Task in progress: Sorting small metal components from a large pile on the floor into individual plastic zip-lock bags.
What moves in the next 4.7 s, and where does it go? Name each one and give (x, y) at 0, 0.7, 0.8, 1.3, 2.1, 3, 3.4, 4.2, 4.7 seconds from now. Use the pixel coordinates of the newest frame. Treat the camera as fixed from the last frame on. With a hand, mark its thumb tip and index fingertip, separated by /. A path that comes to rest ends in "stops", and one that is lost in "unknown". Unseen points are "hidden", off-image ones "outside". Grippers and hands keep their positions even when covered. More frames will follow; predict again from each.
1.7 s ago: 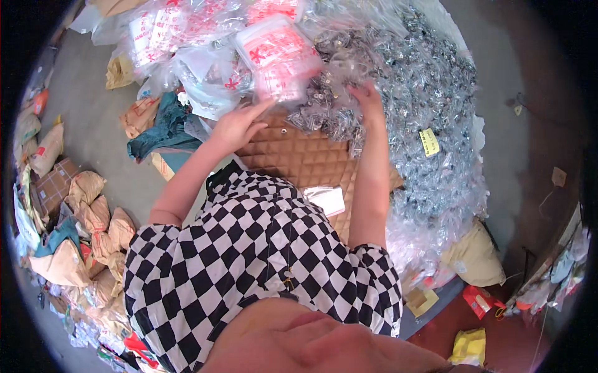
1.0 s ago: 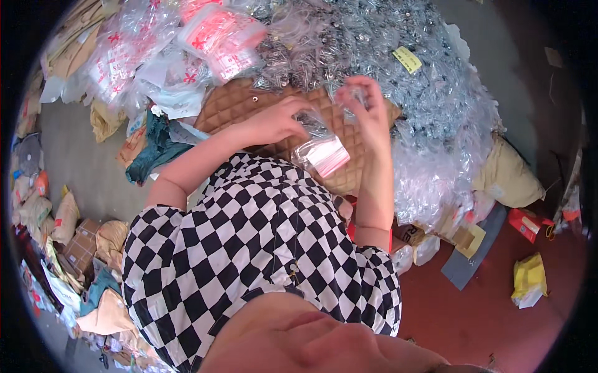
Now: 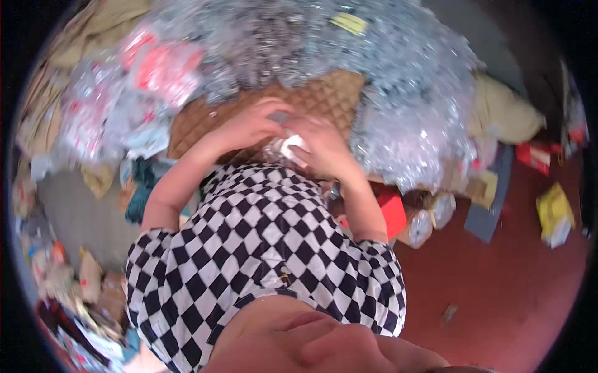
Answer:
clear zip-lock bag: (274, 150) (261, 160) (259, 160) (252, 150) (251, 152) (243, 146) (221, 121) (273, 139) (288, 142)
small packets of metal parts: hidden hidden hidden (420, 108) (307, 116) (265, 47) (290, 63) (268, 144) hidden
left hand: (276, 138)/(285, 135) (251, 166)/(256, 161) (249, 165)/(252, 161) (245, 148)/(242, 148) (239, 147)/(239, 144) (253, 143)/(244, 141) (221, 133)/(224, 120) (260, 159)/(268, 155) (264, 155)/(274, 154)
right hand: (293, 147)/(287, 129) (429, 127)/(435, 125) (429, 118)/(438, 117) (422, 103)/(430, 103) (309, 119)/(310, 111) (252, 51)/(268, 34) (301, 67)/(293, 61) (275, 145)/(268, 127) (283, 158)/(279, 141)

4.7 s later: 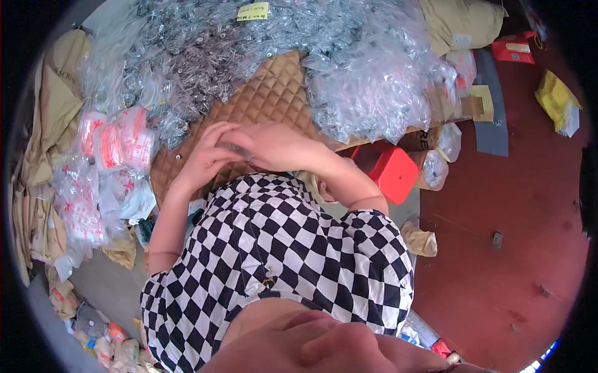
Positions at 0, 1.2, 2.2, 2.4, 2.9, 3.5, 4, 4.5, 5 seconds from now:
stack of red-striped zip-lock bags: hidden (219, 151) (212, 151) (213, 149) (208, 152) (192, 158) stops
clear zip-lock bag: hidden hidden hidden hidden hidden (197, 170) (186, 169) (177, 160) (199, 130)
small packets of metal parts: hidden hidden (279, 67) (261, 60) (281, 93) (291, 112) (236, 80) (188, 81) (253, 92)
left hand: (232, 160)/(239, 155) (222, 158)/(211, 143) (223, 176)/(222, 163) (219, 173)/(216, 169) (205, 165)/(206, 158) (188, 153)/(185, 156) (181, 165)/(174, 169) (183, 180)/(169, 163) (199, 141)/(200, 133)
right hand: (247, 159)/(235, 145) (260, 128)/(260, 117) (276, 70)/(279, 58) (254, 53)/(256, 48) (285, 95)/(286, 87) (290, 114)/(299, 94) (226, 82)/(224, 69) (196, 82)/(185, 66) (255, 86)/(247, 83)

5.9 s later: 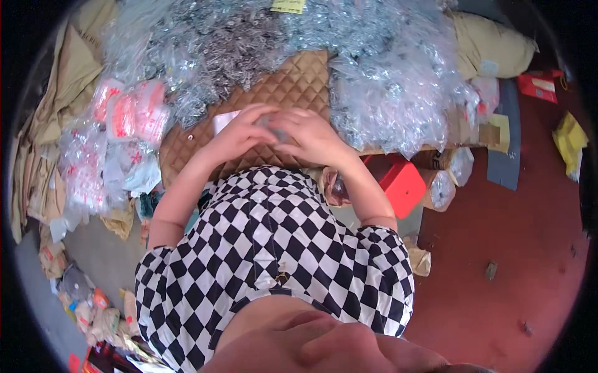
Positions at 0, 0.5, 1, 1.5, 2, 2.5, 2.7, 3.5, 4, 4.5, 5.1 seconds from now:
stack of red-striped zip-lock bags: (225, 122) (225, 122) (230, 136) (244, 135) (237, 134) (223, 130) (223, 130) (223, 130) (223, 130) (223, 130) (234, 129)
clear zip-lock bag: (273, 128) (332, 112) hidden hidden hidden hidden hidden hidden hidden hidden hidden
clear zip-lock bag: hidden hidden hidden hidden (239, 144) (230, 139) (224, 140) (250, 106) (262, 129) (267, 129) hidden
small packets of metal parts: hidden hidden hidden (393, 53) (305, 47) (298, 54) (227, 59) (274, 98) hidden hidden hidden
left hand: (264, 142)/(271, 140) (241, 106)/(244, 94) (225, 158)/(227, 144) (241, 151)/(242, 145) (231, 144)/(235, 138) (226, 140)/(221, 142) (223, 137)/(215, 135) (250, 127)/(256, 116) (259, 145)/(266, 139) (260, 144)/(268, 141) (237, 139)/(234, 120)
right hand: (284, 140)/(274, 129) (342, 108)/(339, 101) (398, 76)/(405, 65) (386, 49)/(395, 53) (299, 54)/(308, 38) (287, 55)/(297, 34) (243, 71)/(234, 43) (280, 102)/(270, 84) (268, 134)/(259, 118) (281, 138)/(271, 126) (410, 98)/(407, 92)

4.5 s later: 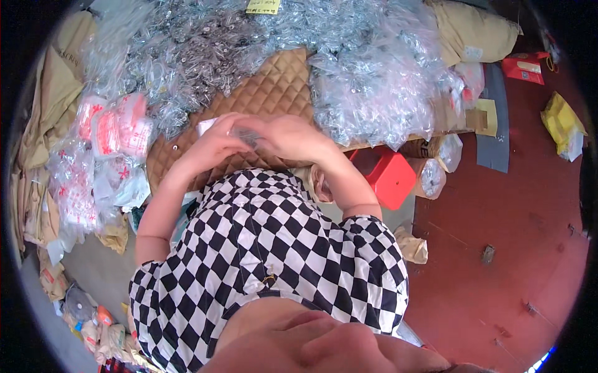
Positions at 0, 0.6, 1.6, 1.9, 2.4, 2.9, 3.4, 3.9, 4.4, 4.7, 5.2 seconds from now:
stack of red-striped zip-lock bags: (207, 127) (216, 140) (220, 137) (217, 134) (217, 134) (217, 134) (217, 134) (217, 134) (217, 134) (217, 134) (235, 132)
clear zip-lock bag: hidden hidden hidden (230, 162) (224, 150) (202, 129) (227, 145) (219, 114) (265, 132) (263, 132) hidden
small packets of metal parts: hidden hidden (284, 58) (297, 59) (301, 60) (300, 61) (218, 41) (232, 56) (267, 133) hidden hidden
left hand: (242, 151)/(249, 148) (219, 150)/(214, 132) (214, 143)/(216, 137) (223, 145)/(219, 145) (226, 147)/(220, 144) (206, 147)/(200, 134) (220, 154)/(222, 140) (221, 127)/(222, 118) (263, 149)/(269, 145) (262, 154)/(269, 152) (240, 155)/(241, 134)
right hand: (261, 143)/(251, 133) (381, 94)/(378, 88) (283, 51)/(283, 46) (294, 58)/(298, 49) (293, 55)/(301, 46) (293, 63)/(298, 50) (212, 48)/(220, 31) (232, 60)/(235, 47) (273, 137)/(258, 121) (276, 153)/(267, 142) (403, 109)/(406, 102)

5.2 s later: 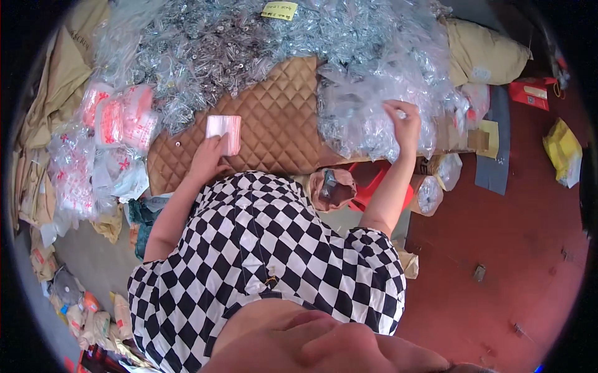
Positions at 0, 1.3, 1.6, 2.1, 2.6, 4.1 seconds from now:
clear zip-lock bag: hidden (219, 134) (224, 146) (203, 139) (212, 114) (255, 117)
small packets of metal parts: hidden (288, 61) (297, 71) (227, 31) (238, 61) hidden
left hand: (226, 158)/(226, 137) (218, 139)/(219, 136) (218, 137)/(212, 138) (203, 142)/(194, 139) (214, 136)/(215, 121) (241, 135)/(248, 122)
right hand: (385, 110)/(388, 103) (279, 68)/(284, 50) (293, 75)/(294, 59) (215, 40)/(221, 17) (244, 60)/(247, 48) (272, 127)/(265, 122)

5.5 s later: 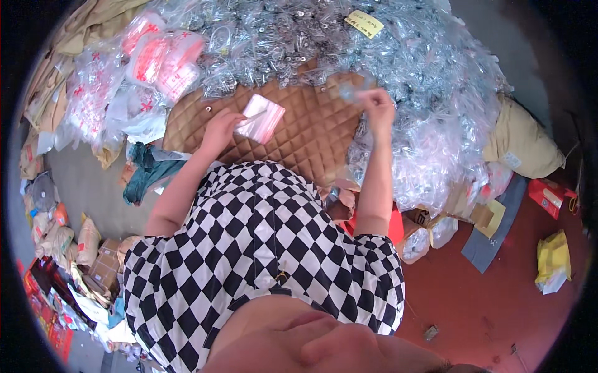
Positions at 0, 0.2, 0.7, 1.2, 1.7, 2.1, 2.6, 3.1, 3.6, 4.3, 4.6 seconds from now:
clear zip-lock bag: hidden (246, 136) (235, 127) (232, 93) (263, 97) (290, 108) (292, 119) (293, 115) (296, 117) (346, 123) (398, 101)
small packets of metal parts: hidden hidden (336, 77) (266, 33) (288, 91) (319, 108) (298, 118) (303, 114) hidden hidden hidden
small packet of metal parts: (349, 91) (312, 111) (302, 118) stops
left hand: (237, 120)/(240, 118) (242, 120)/(241, 118) (235, 118)/(227, 116) (225, 117)/(226, 94) (258, 113)/(261, 107) (274, 129)/(278, 123) (279, 132)/(284, 128) (280, 133)/(286, 128) (287, 137)/(288, 132) (266, 119)/(275, 98) (237, 131)/(245, 113)
right hand: (361, 95)/(363, 95) (327, 102)/(330, 98) (348, 78)/(349, 71) (258, 38)/(274, 12) (282, 98)/(283, 87) (308, 110)/(311, 101) (298, 118)/(303, 106) (299, 118)/(296, 104) (303, 123)/(304, 112) (356, 116)/(352, 112) (415, 101)/(411, 100)

